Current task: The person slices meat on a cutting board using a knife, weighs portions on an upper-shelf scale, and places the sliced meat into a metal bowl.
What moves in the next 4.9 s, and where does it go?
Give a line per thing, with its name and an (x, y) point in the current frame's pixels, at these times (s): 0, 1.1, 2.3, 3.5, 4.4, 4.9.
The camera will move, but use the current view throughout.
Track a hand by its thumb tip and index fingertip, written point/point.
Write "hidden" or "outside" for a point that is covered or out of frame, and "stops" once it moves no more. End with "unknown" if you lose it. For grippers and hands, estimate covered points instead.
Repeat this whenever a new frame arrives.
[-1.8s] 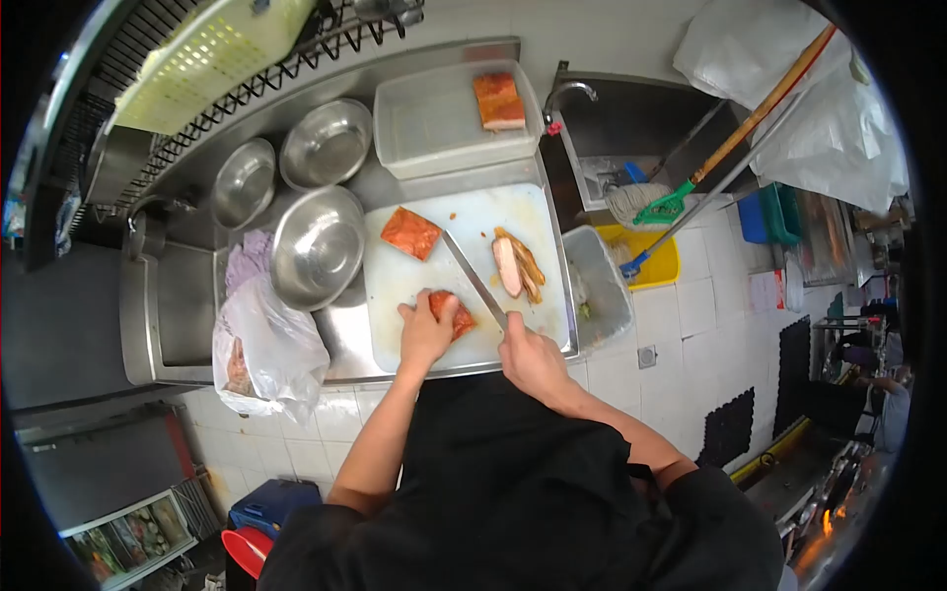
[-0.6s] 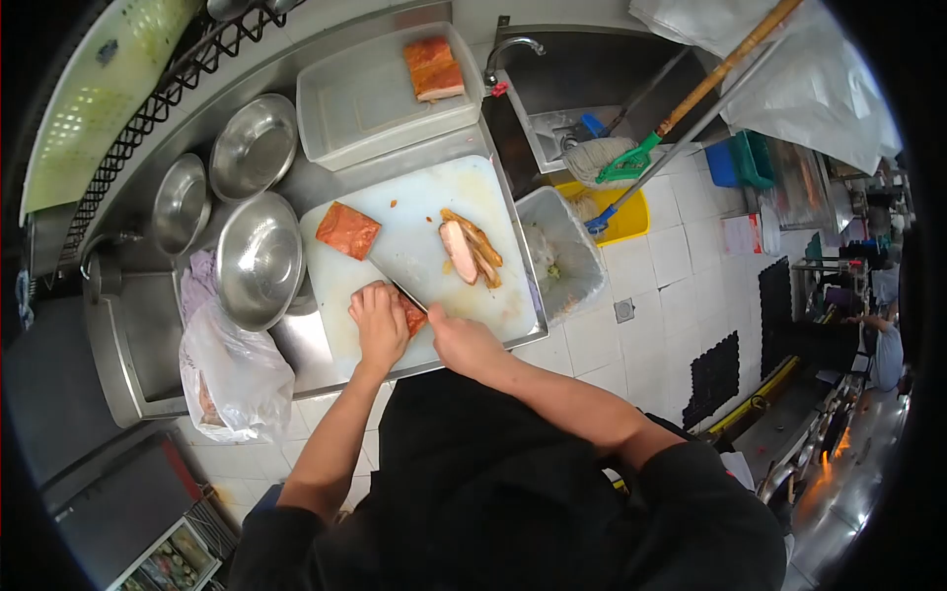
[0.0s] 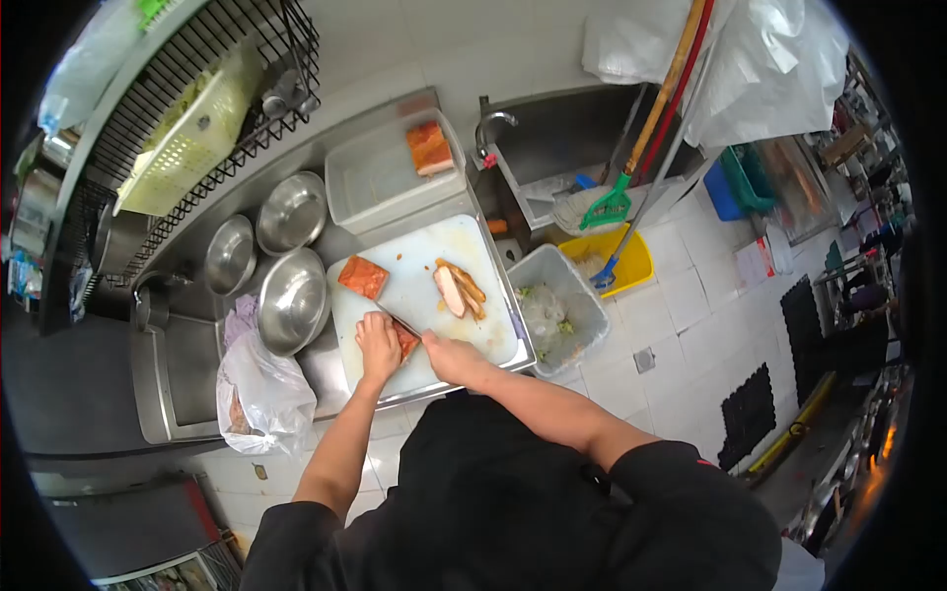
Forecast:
kitchen knife: (402, 325) (390, 290) (414, 324) (429, 343) (440, 322) (441, 324)
block of roast pork: (400, 340) (397, 341) (404, 329) (309, 266) hidden hidden
left hand: (388, 321)/(387, 318) (377, 328)/(375, 326) (401, 321)/(398, 312) (282, 254)/(308, 227) unknown
right hand: (438, 353)/(435, 344) (420, 335)/(427, 324) (450, 359)/(449, 349) (456, 358)/(461, 348) (465, 346)/(471, 337) (463, 344)/(469, 336)

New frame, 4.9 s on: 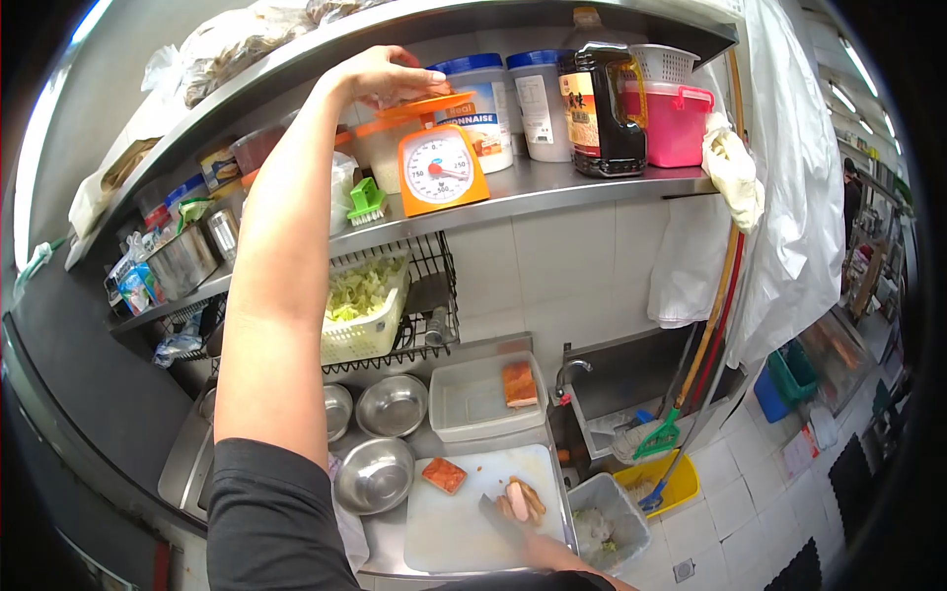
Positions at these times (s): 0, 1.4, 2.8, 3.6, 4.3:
block of roast pork: (405, 90) (480, 526) (356, 200) (410, 94) (419, 93)
left hand: (440, 82)/(414, 69) (479, 517)/(477, 512) (375, 219)/(361, 176) (439, 89)/(421, 76) (444, 85)/(413, 59)

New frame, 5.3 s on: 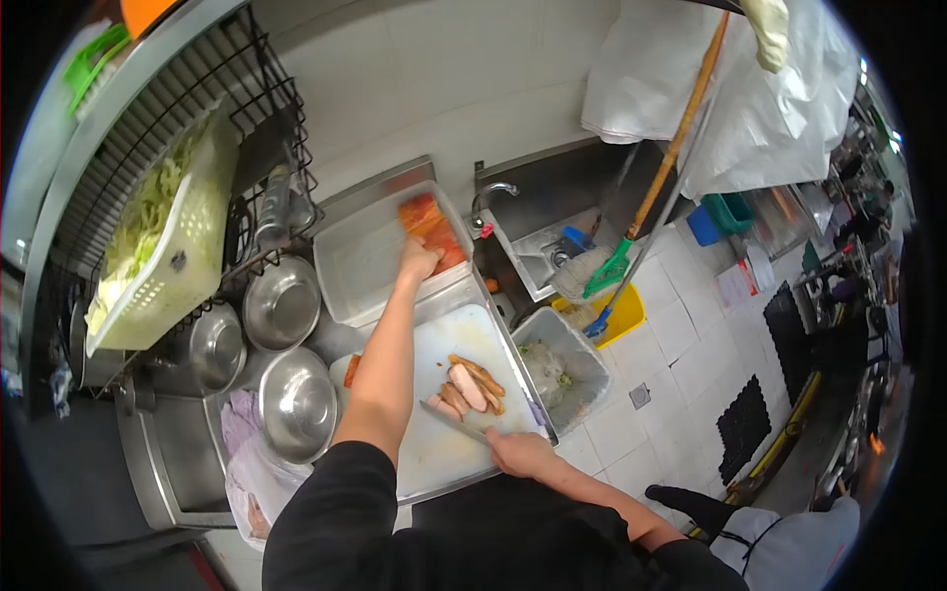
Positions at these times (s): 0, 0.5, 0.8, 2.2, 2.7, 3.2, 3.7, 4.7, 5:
kitchen knife: (460, 427) (463, 423) (462, 420) (463, 418) (463, 419) (462, 419) (463, 420) (418, 437) (430, 443)
block of roast pork: (352, 371) (383, 380) (389, 386) hidden hidden (411, 432) (410, 425) (419, 450) (420, 450)
left hand: (443, 249)/(423, 241) (392, 396)/(368, 355) (387, 384)/(387, 377) unknown
right hand: (495, 449)/(496, 436) (492, 443)/(496, 432) (490, 439)/(495, 428) (488, 436)/(491, 422) (488, 436)/(490, 422) (490, 439)/(495, 426) (487, 437)/(493, 422) (471, 466)/(469, 460) (476, 467)/(472, 456)

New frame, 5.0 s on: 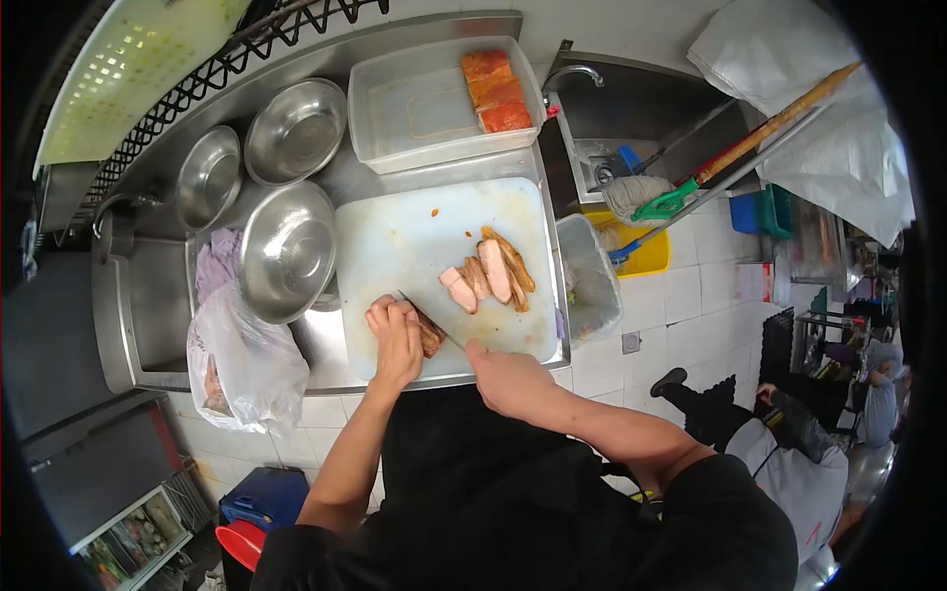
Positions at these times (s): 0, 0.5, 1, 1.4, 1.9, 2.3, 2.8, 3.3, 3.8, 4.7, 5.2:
kitchen knife: (438, 327) (448, 301) (447, 306) (433, 323) (435, 320) (432, 297) (449, 326) (452, 315) (454, 319) (464, 310) (421, 315)
block of roast pork: (422, 332) (419, 333) (416, 325) (422, 326) (423, 326) (416, 329) hidden hidden hidden (378, 273) (413, 321)
left hand: (411, 311)/(409, 303) (439, 348)/(411, 310) (401, 307)/(386, 295) (412, 308)/(410, 301) (413, 311)/(413, 301) (425, 339)/(410, 312) unknown
right hand: (484, 369)/(482, 355) (479, 337)/(482, 318) (482, 348)/(483, 329) (482, 374)/(477, 358) (477, 371)/(472, 355) (467, 336)/(467, 306) (485, 353)/(482, 336) (481, 339)/(480, 319) (484, 344)/(488, 326) (488, 339)/(495, 326) (470, 358)/(473, 343)

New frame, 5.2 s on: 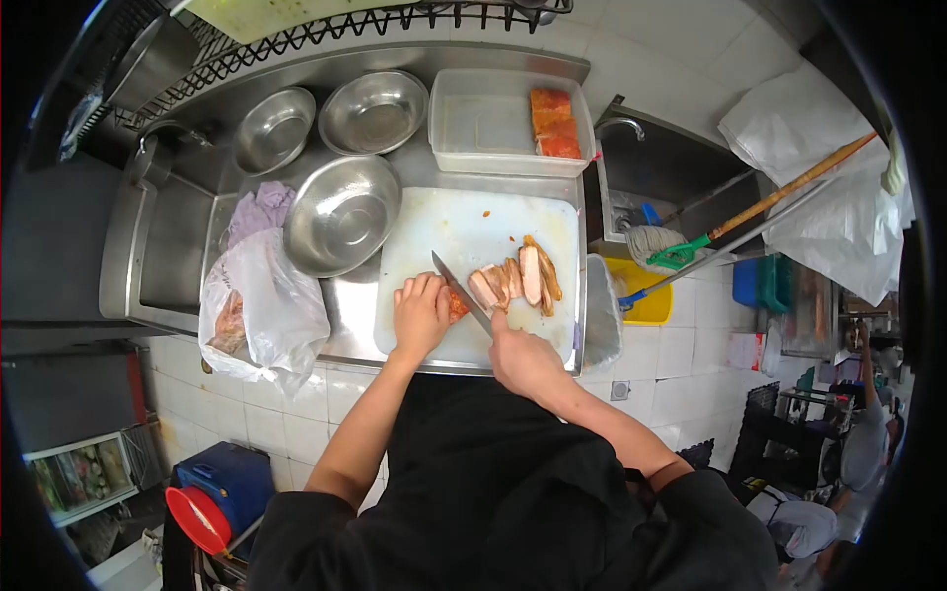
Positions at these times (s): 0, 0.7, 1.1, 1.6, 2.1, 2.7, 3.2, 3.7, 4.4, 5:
kitchen knife: (465, 294) (458, 289) (488, 284) (484, 312) (490, 309) (492, 313) (493, 313) (484, 318) (448, 304) (448, 304)
block of roast pork: (450, 303) (453, 307) (437, 303) hidden hidden hidden hidden (521, 101) stops
left hand: (445, 287)/(443, 281) (444, 293)/(444, 282) (445, 313)/(430, 285) unknown
right hand: (502, 341)/(506, 329) (488, 345)/(486, 334) (508, 326)/(512, 307) (508, 340)/(511, 328) (513, 339)/(515, 328) (516, 344)/(521, 331) (514, 345)/(520, 334) (504, 363)/(511, 349) (430, 420)/(426, 402) outside/(228, 587)

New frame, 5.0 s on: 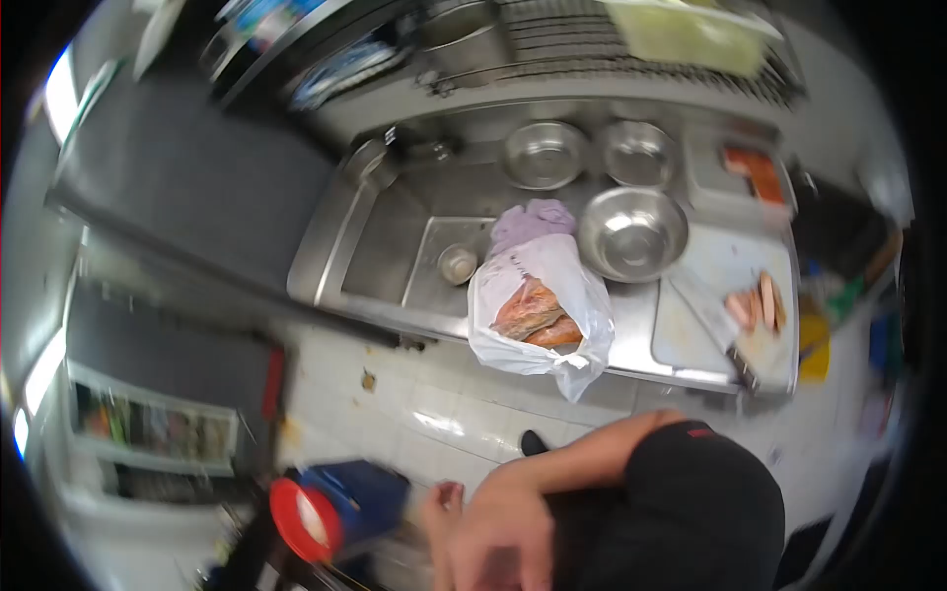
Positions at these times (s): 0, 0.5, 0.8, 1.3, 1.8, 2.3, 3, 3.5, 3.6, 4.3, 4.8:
kitchen knife: (713, 322) (713, 322) (713, 322) (709, 318) (759, 313) (778, 326) (770, 325) (770, 318) (776, 318) (758, 335) (732, 343)
thin browned pork slice: (744, 308) (744, 308) (744, 308) (744, 308) (744, 308) (744, 308) (760, 297) (779, 301) stops
pale pink pork slice: hidden hidden hidden hidden hidden hidden (744, 310) (744, 311) (740, 315) (718, 288) (694, 321)
left hand: (458, 482)/(453, 482) (385, 454)/(382, 452) (425, 429)/(422, 426) (672, 411)/(666, 402) (727, 322)/(738, 313) (712, 324)/(721, 314) (720, 308)/(725, 303) (740, 311)/(740, 290) (741, 321)/(738, 297) (710, 289)/(716, 281) (688, 326)/(691, 317)
right hand: outside (334, 586)/(337, 579) (388, 503)/(374, 502) (727, 369)/(738, 346) (775, 358)/(789, 339) (792, 374)/(801, 365) (788, 360)/(791, 355) (785, 358)/(786, 350) (789, 356)/(791, 349) (780, 372)/(781, 361) (760, 371)/(760, 372)

